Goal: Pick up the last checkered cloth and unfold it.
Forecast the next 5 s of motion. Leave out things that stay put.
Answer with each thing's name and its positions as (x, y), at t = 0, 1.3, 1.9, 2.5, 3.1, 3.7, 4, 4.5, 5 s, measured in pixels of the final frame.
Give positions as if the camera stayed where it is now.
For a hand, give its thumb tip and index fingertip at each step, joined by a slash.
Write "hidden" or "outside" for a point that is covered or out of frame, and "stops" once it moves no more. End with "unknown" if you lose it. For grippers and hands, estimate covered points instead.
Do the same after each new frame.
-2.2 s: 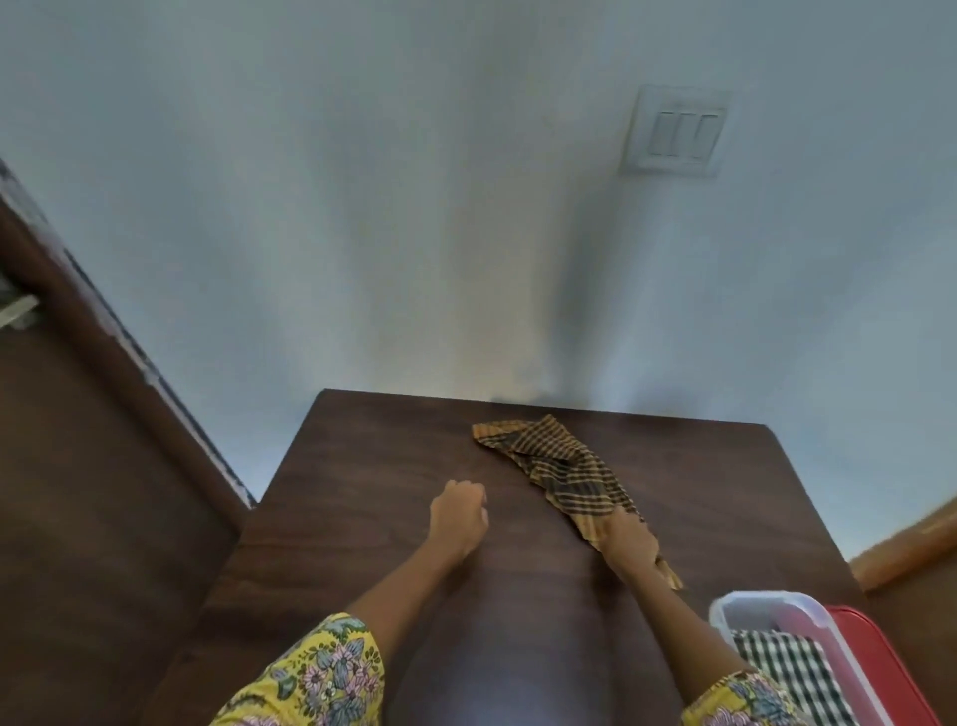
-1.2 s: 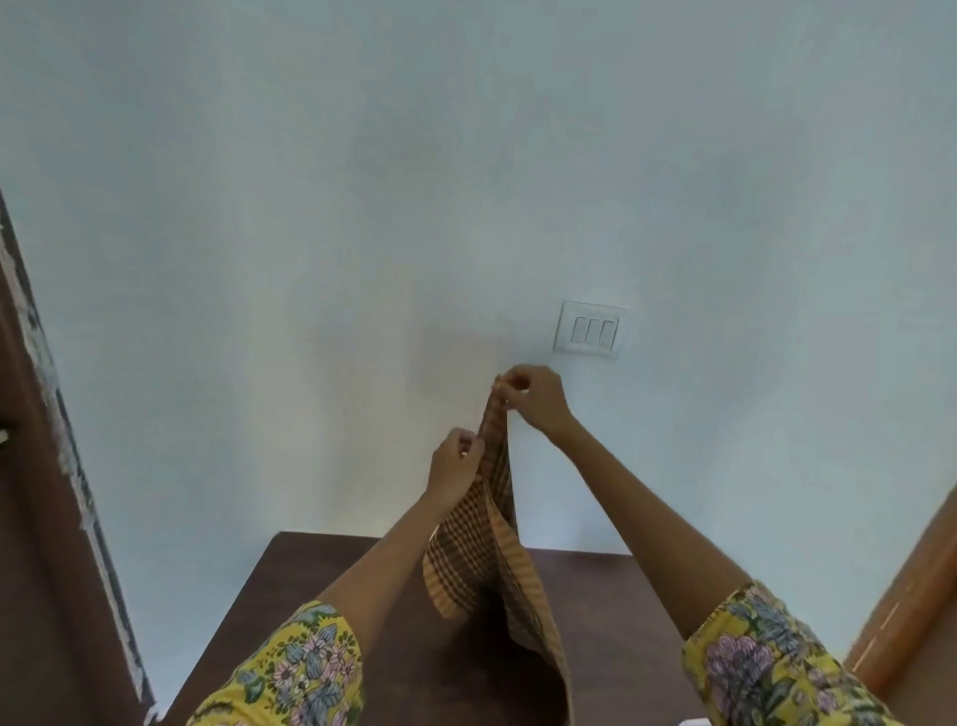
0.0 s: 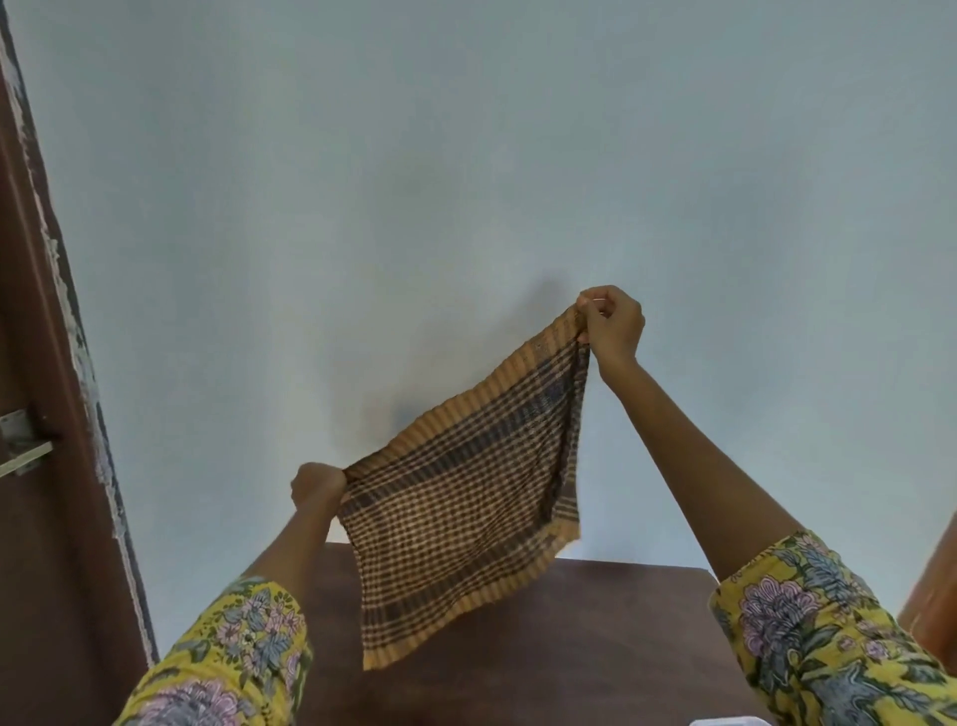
orange and black checkered cloth: (465, 498) (475, 550) (500, 482) (494, 513) (476, 512) (485, 524) (489, 516) (476, 539) (475, 529)
left hand: (339, 485)/(339, 491) (470, 419)/(494, 419) (470, 465)/(470, 466) (433, 506)/(441, 510) (408, 436)/(399, 436) (409, 436)/(404, 436) (408, 442)/(406, 443) (395, 449)/(393, 452) (388, 457)/(385, 457)
right hand: (587, 300)/(583, 298) (503, 395)/(495, 400) (495, 380)/(493, 384) (535, 382)/(530, 382) (570, 434)/(567, 436) (580, 445)/(568, 442) (580, 440)/(579, 437) (558, 465)/(559, 464) (551, 451)/(554, 450)

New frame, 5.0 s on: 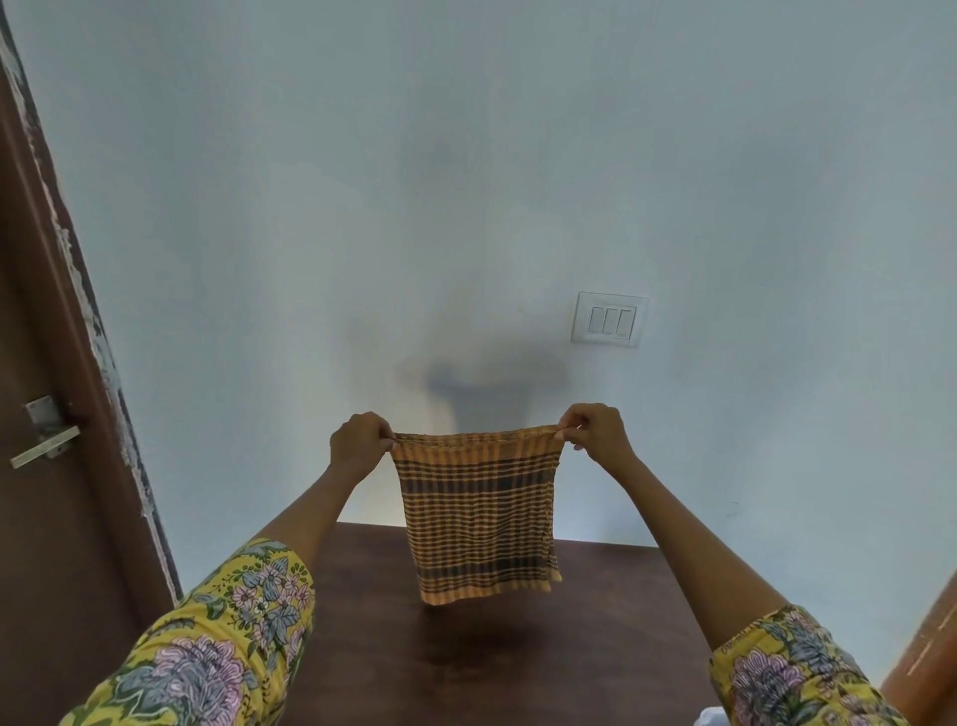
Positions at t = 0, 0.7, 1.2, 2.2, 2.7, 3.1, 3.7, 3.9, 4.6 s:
orange and black checkered cloth: (480, 512) (466, 511) (442, 517) (449, 507) (472, 499) (433, 505) (441, 546) (447, 522) (491, 530)
left hand: (392, 440)/(389, 441) (408, 433)/(401, 435) (441, 407)/(447, 402) (468, 380)/(460, 364) (472, 383)/(457, 367) (390, 403)/(390, 399) (356, 451)/(357, 449) (359, 435)/(358, 432) (417, 444)/(415, 448)
right hand: (558, 434)/(561, 433) (591, 385)/(586, 382) (515, 484)/(505, 485) (455, 447)/(487, 480) (484, 458)/(491, 473) (513, 488)/(522, 492) (524, 451)/(526, 448) (539, 452)/(540, 448) (582, 460)/(581, 459)

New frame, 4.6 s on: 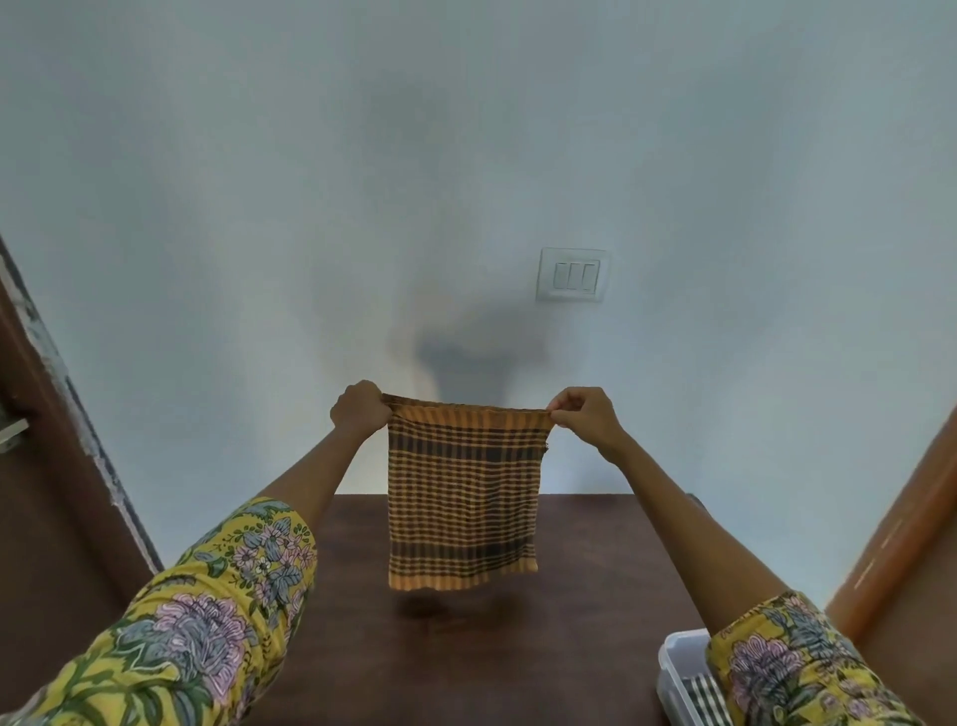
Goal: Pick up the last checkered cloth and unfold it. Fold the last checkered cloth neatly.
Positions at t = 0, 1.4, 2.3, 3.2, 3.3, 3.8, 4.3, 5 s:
orange and black checkered cloth: (464, 491) (382, 661) (384, 667) (427, 629) (432, 626) (449, 581) (465, 494) (484, 688)
left hand: (385, 413)/(383, 416) (324, 616)/(313, 586) (299, 608)/(300, 587) (410, 539)/(413, 545) (414, 531)/(420, 542) (389, 550)/(382, 553) (429, 477)/(417, 469) (422, 608)/(426, 604)
right hand: (551, 417)/(549, 416) (363, 605)/(363, 589) (440, 554)/(440, 556) (405, 554)/(413, 552) (419, 551)/(417, 544) (452, 496)/(449, 490) (518, 452)/(514, 443) (531, 585)/(524, 581)

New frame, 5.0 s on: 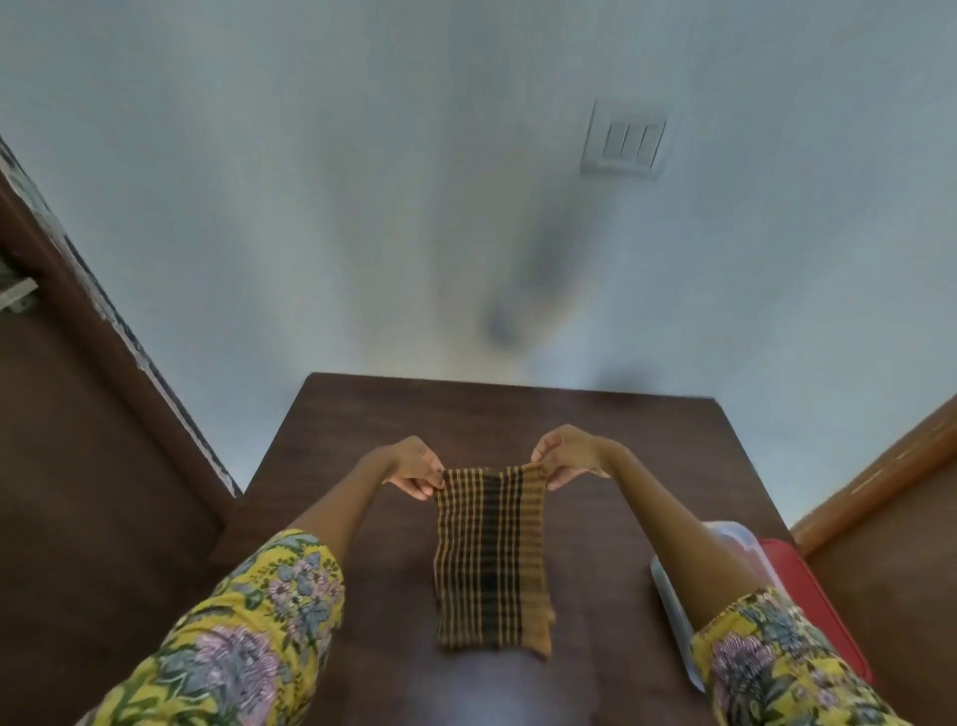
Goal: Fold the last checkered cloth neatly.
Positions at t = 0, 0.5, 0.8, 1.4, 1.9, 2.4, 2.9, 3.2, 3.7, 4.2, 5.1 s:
orange and black checkered cloth: (490, 557) (497, 554) (493, 563) (493, 493) (480, 465) (485, 530) (482, 512) (479, 497) (475, 492) (483, 511) (492, 513)
left hand: (435, 487)/(439, 482) (439, 536)/(450, 529) (439, 579)/(441, 568) (446, 420)/(451, 414) (440, 509)/(443, 505) (438, 554)/(444, 547) (432, 484)/(428, 478) (427, 470)/(427, 452) (469, 509)/(456, 480) (474, 504)/(455, 493) (441, 505)/(462, 506)
right hand: (543, 475)/(536, 470) (555, 538)/(540, 536) (551, 585)/(536, 584) (552, 422)/(539, 414) (547, 485)/(529, 487) (540, 538)/(521, 538) (514, 478)/(509, 469) (506, 454)/(508, 439) (479, 499)/(495, 472) (504, 499)/(527, 486) (521, 501)/(514, 496)

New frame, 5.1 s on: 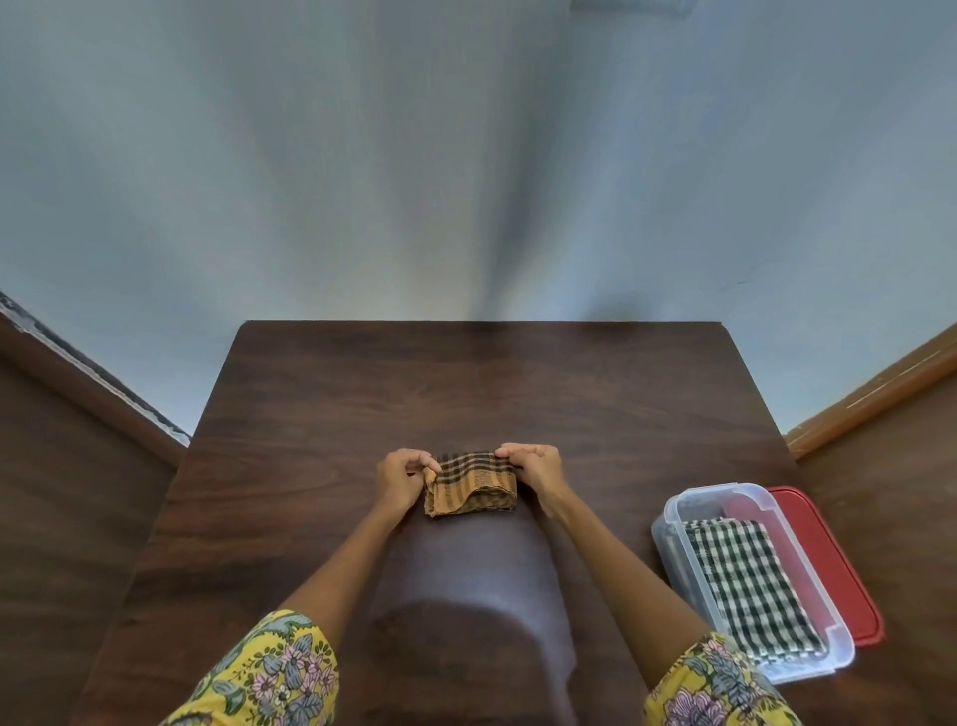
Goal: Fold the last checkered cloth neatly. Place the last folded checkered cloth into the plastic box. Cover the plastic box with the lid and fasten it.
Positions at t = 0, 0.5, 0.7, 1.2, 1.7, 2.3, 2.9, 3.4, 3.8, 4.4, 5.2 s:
orange and black checkered cloth: (471, 484) (470, 484) (462, 512) (562, 447) (778, 585) (761, 595) (742, 570) (760, 593) (760, 593) (760, 593) hidden
clear plastic box: (752, 584) (752, 584) (752, 584) (752, 584) (752, 584) (752, 584) (752, 584) (741, 580) (743, 581) (737, 577) (733, 588)
red plastic lid: (822, 563) (822, 563) (822, 563) (822, 563) (822, 563) (822, 563) (822, 563) (822, 563) (801, 559) (799, 553) (763, 574)
left hand: (411, 476)/(435, 475) (454, 481)/(454, 439) (471, 502)/(452, 498) (549, 468)/(557, 437) (740, 550)/(744, 485) (718, 565)/(727, 525) (706, 558)/(719, 507) (679, 506)/(642, 484) (677, 508)/(670, 494) (673, 498)/(668, 487) (679, 497)/(677, 476)
right hand: (504, 464)/(496, 457) (475, 481)/(505, 437) (471, 489)/(520, 432) (554, 462)/(556, 445) (786, 579)/(794, 532) (773, 564)/(779, 527) (741, 603)/(750, 534) (834, 548)/(805, 526) (807, 614)/(871, 590) (806, 603)/(885, 577) (726, 624)/(753, 621)

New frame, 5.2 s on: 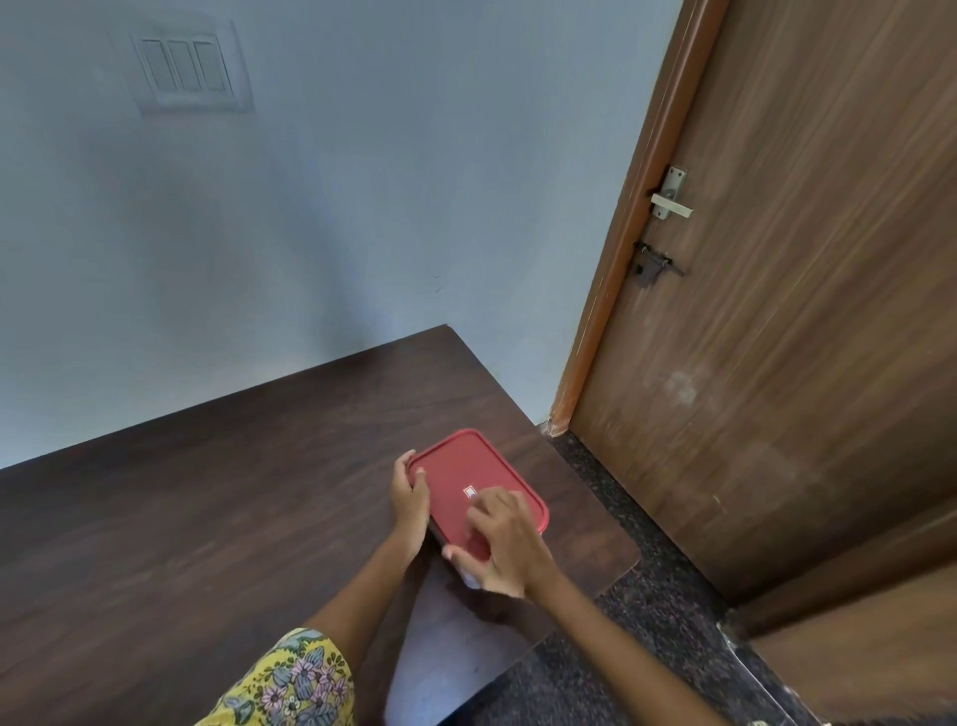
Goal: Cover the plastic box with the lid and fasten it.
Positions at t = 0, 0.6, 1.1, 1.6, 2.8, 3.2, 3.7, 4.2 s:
clear plastic box: (474, 518) (477, 536) (476, 535) (478, 528) (470, 514) (458, 527) (460, 531) (462, 517)
red plastic lid: (474, 494) (476, 518) (475, 524) (479, 518) (470, 505) (459, 518) (462, 523) (465, 509)
left hand: (417, 469)/(416, 454) (420, 471)/(428, 457) (462, 437)/(444, 471) (455, 437)/(436, 468) (409, 443)/(406, 463) (399, 460)/(390, 491) (374, 476)/(388, 506) (362, 456)/(365, 449)
right hand: (450, 544)/(475, 532) (555, 504)/(551, 523) (554, 508)/(547, 528) (551, 489)/(545, 509) (523, 458)/(527, 496) (522, 482)/(547, 465) (406, 459)/(417, 467) (424, 428)/(435, 440)

